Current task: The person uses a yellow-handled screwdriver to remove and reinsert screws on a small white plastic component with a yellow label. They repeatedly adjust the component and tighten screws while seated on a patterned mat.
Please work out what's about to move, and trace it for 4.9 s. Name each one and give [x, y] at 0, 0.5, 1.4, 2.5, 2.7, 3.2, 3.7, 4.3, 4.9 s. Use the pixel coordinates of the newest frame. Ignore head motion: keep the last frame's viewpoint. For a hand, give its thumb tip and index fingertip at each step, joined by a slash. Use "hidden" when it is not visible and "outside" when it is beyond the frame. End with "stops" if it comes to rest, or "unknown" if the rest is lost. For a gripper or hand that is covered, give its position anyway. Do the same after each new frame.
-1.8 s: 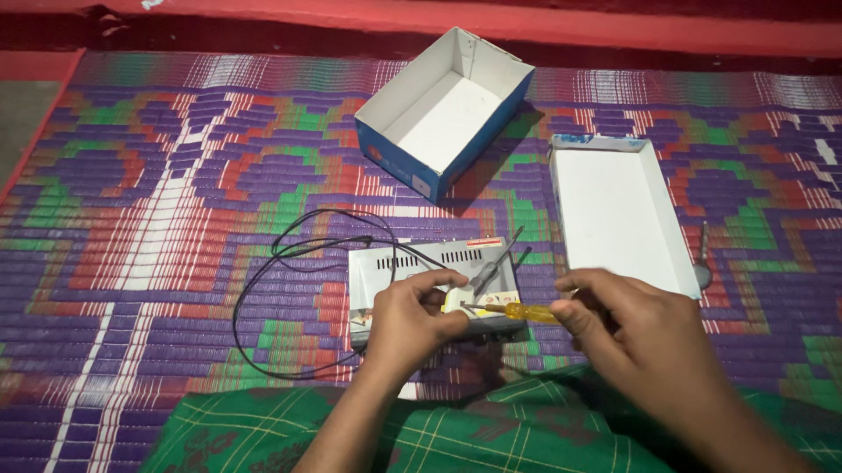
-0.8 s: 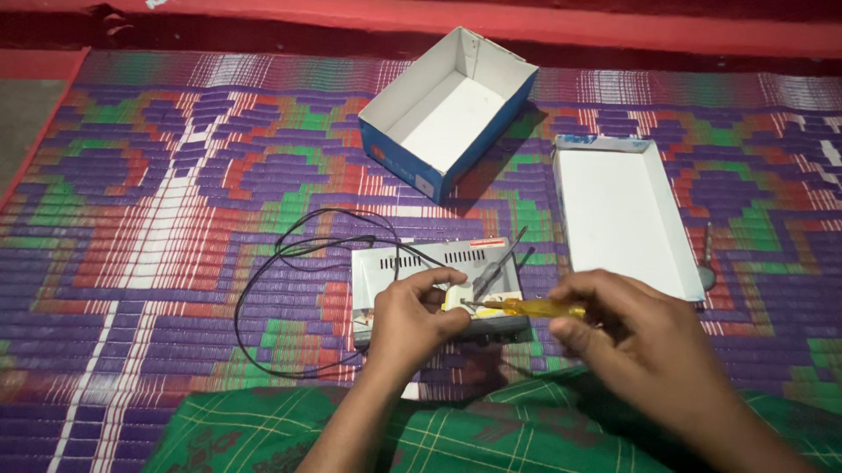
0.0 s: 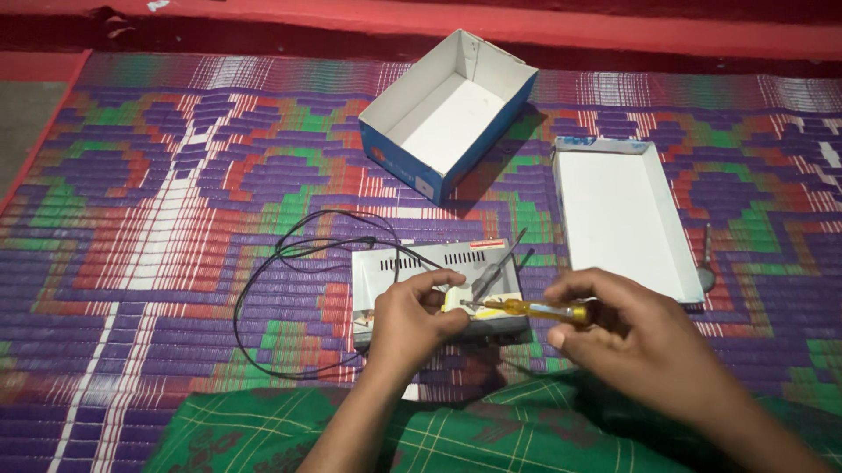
yellow-handled screwdriver: [528, 309] [531, 310] [532, 312] [542, 295] [541, 293] [518, 301] [500, 313] [514, 342] [522, 292]
white and yellow plug with black cord: [458, 300] [462, 303] [463, 304] [466, 289] [466, 288] [451, 281] [449, 283] [458, 294] [452, 272]
left hand: [457, 314]/[459, 281] [462, 321]/[465, 287] [462, 322]/[465, 289] [472, 310]/[471, 271] [471, 312]/[471, 270] [453, 298]/[444, 274] [456, 299]/[460, 280] [455, 311]/[456, 282] [446, 284]/[451, 265]
right hand: [554, 334]/[554, 303] [571, 290]/[578, 325] [553, 298]/[572, 322] [578, 304]/[580, 276] [571, 307]/[574, 278] [538, 328]/[527, 299] [505, 333]/[512, 308] [520, 331]/[501, 351] [535, 311]/[526, 282]

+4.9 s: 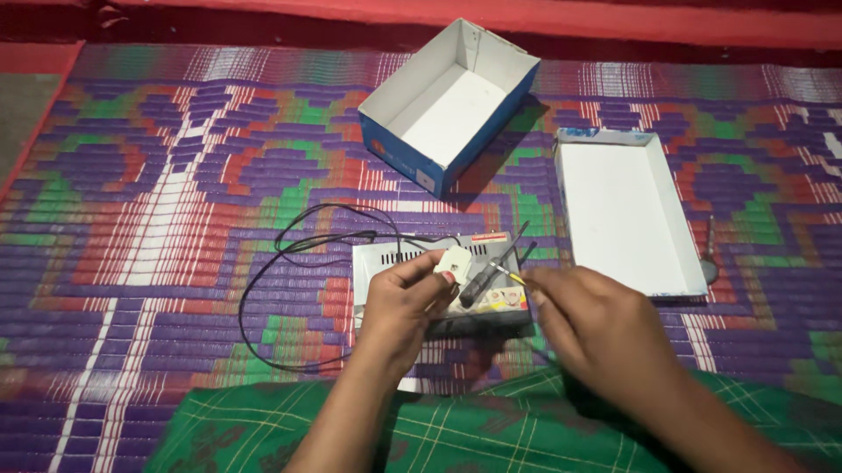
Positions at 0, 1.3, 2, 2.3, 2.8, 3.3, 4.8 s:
yellow-handled screwdriver: [525, 282] [521, 288] [524, 283] [526, 287] [510, 298] [483, 302] [484, 319]
white and yellow plug with black cord: [454, 264] [460, 258] [461, 243] [439, 240] [445, 273] [430, 282] [444, 288]
left hand: [448, 277]/[453, 257] [461, 265]/[462, 238] [475, 274]/[463, 210] [418, 238]/[443, 219] [418, 246]/[460, 256] [393, 243]/[451, 274] [416, 245]/[462, 298]
right hand: [539, 302]/[529, 273] [524, 304]/[523, 277] [536, 297]/[529, 277] [535, 301]/[526, 273] [511, 323]/[503, 286] [500, 329]/[486, 297] [494, 338]/[483, 314]

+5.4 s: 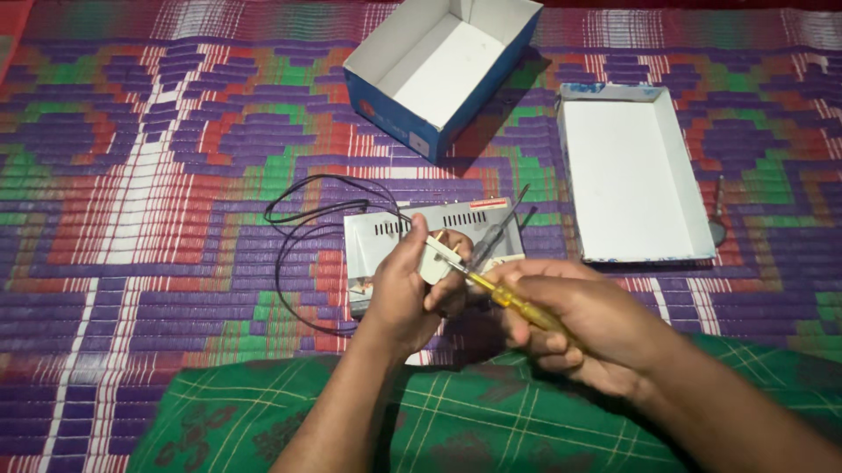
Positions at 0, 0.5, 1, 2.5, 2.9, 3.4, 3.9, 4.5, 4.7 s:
yellow-handled screwdriver: [508, 298] [524, 261] [507, 286] [499, 306] [509, 308] [490, 294] [499, 305] [506, 296] [514, 287]
white and yellow plug with black cord: [437, 260] [449, 262] [452, 276] [456, 288] [454, 288] [449, 274] [448, 262] [447, 250] [432, 234]
left hand: [412, 213]/[465, 253] [426, 213]/[465, 251] [401, 216]/[472, 274] [438, 227]/[469, 269] [441, 230]/[465, 274] [437, 228]/[448, 268] [446, 223]/[444, 259] [461, 231]/[456, 245] [448, 226]/[448, 235]
right hand: [518, 278]/[491, 288] [542, 280]/[525, 246] [517, 301]/[506, 277] [486, 323]/[496, 306] [492, 314]/[489, 304] [496, 301]/[486, 305] [496, 280]/[481, 315] [506, 264]/[487, 283] [511, 250]/[495, 274]

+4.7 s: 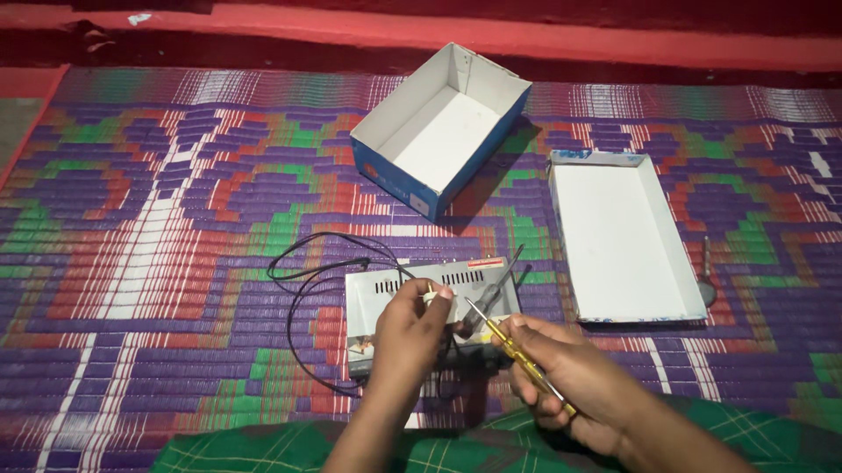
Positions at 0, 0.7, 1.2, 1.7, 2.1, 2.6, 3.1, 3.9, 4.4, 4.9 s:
yellow-handled screwdriver: [517, 356] [518, 350] [519, 349] [519, 347] [520, 346] [517, 337] [524, 318] [521, 330] [512, 341] [511, 343]
white and yellow plug with black cord: [433, 298] [449, 306] [449, 304] [451, 304] [451, 298] [449, 305] [451, 299] [457, 307] [462, 309] [456, 305]
left hand: [449, 291]/[448, 298] [451, 313]/[450, 293] [453, 314]/[450, 294] [457, 314]/[452, 293] [460, 306]/[448, 290] [450, 306]/[448, 288] [460, 314]/[455, 279] [473, 321]/[470, 295] [477, 328]/[470, 291] [471, 323]/[463, 288]
right hand: [513, 318]/[497, 342] [511, 315]/[493, 340] [515, 314]/[494, 338] [516, 313]/[491, 336] [517, 309]/[492, 334] [514, 316]/[497, 336] [528, 333]/[518, 304] [506, 346]/[500, 313] [514, 376]/[493, 321] [506, 383]/[492, 320]

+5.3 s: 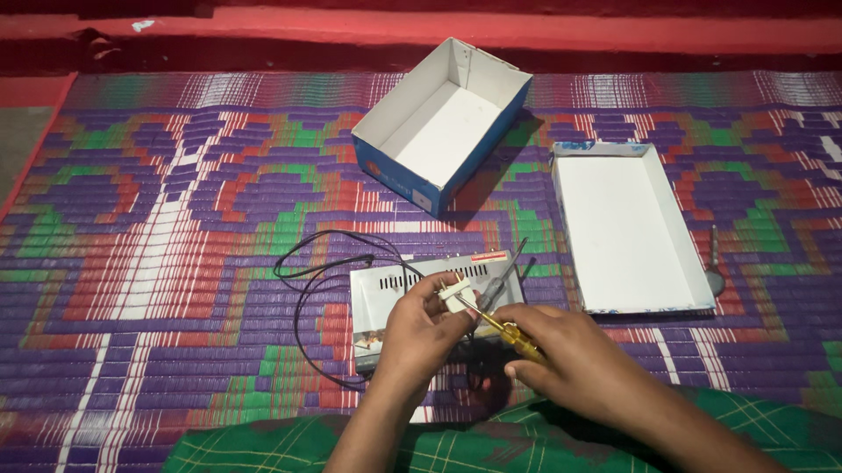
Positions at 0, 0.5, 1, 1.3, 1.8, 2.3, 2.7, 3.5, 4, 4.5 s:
yellow-handled screwdriver: [513, 335] [516, 335] [517, 335] [528, 324] [512, 318] [508, 324] [500, 333] [530, 308] [533, 305] [529, 301]
white and yellow plug with black cord: [458, 297] [457, 297] [458, 297] [458, 298] [463, 299] [470, 307] [464, 307] [453, 287] [473, 309] [492, 312]
left hand: [472, 314]/[466, 283] [473, 312]/[466, 281] [474, 315]/[464, 280] [472, 317]/[466, 280] [476, 319]/[474, 284] [475, 322]/[482, 296] [467, 317]/[470, 289] [457, 303]/[446, 277] [458, 330]/[470, 323] [486, 332]/[473, 307]
right hand: [507, 374]/[493, 315] [510, 365]/[493, 313] [508, 362]/[499, 321] [520, 340]/[508, 306] [525, 336]/[508, 304] [522, 349]/[515, 322] [501, 347]/[503, 346] [540, 312]/[528, 331] [519, 323]/[509, 318] [517, 315]/[504, 314]

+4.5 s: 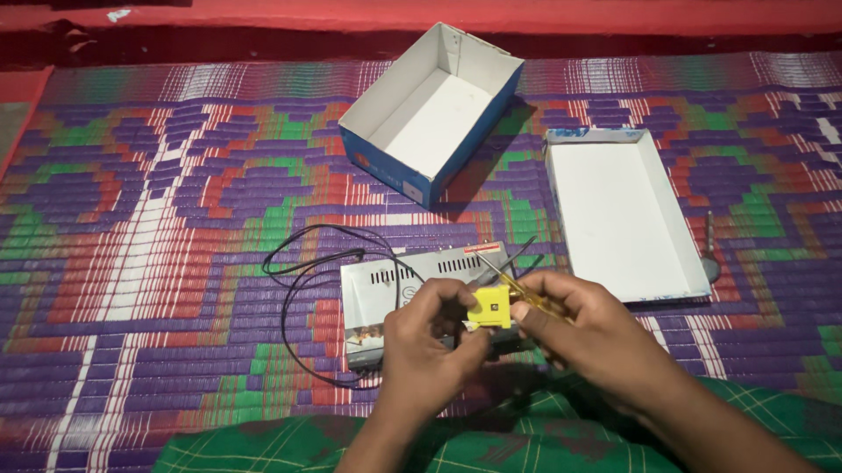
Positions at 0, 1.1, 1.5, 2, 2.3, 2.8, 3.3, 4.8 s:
yellow-handled screwdriver: [528, 294] [531, 285] [531, 289] [525, 291] [531, 282] [543, 280] [548, 283] [536, 319]
white and yellow plug with black cord: [489, 306] [494, 309] [495, 318] [493, 323] [498, 318] [501, 313] [466, 291] [473, 299]
left hand: [484, 326]/[470, 301] [501, 334]/[486, 300] [505, 339]/[483, 308] [498, 342]/[471, 319] [504, 343]/[483, 312] [492, 316]/[487, 287] [467, 307]/[461, 255] [480, 309]/[476, 266]
right hand: [515, 308]/[502, 307] [521, 313]/[507, 279] [519, 315]/[511, 293] [520, 315]/[505, 296] [522, 299]/[510, 300] [541, 274]/[517, 284] [552, 270]/[517, 287] [545, 329]/[532, 315]

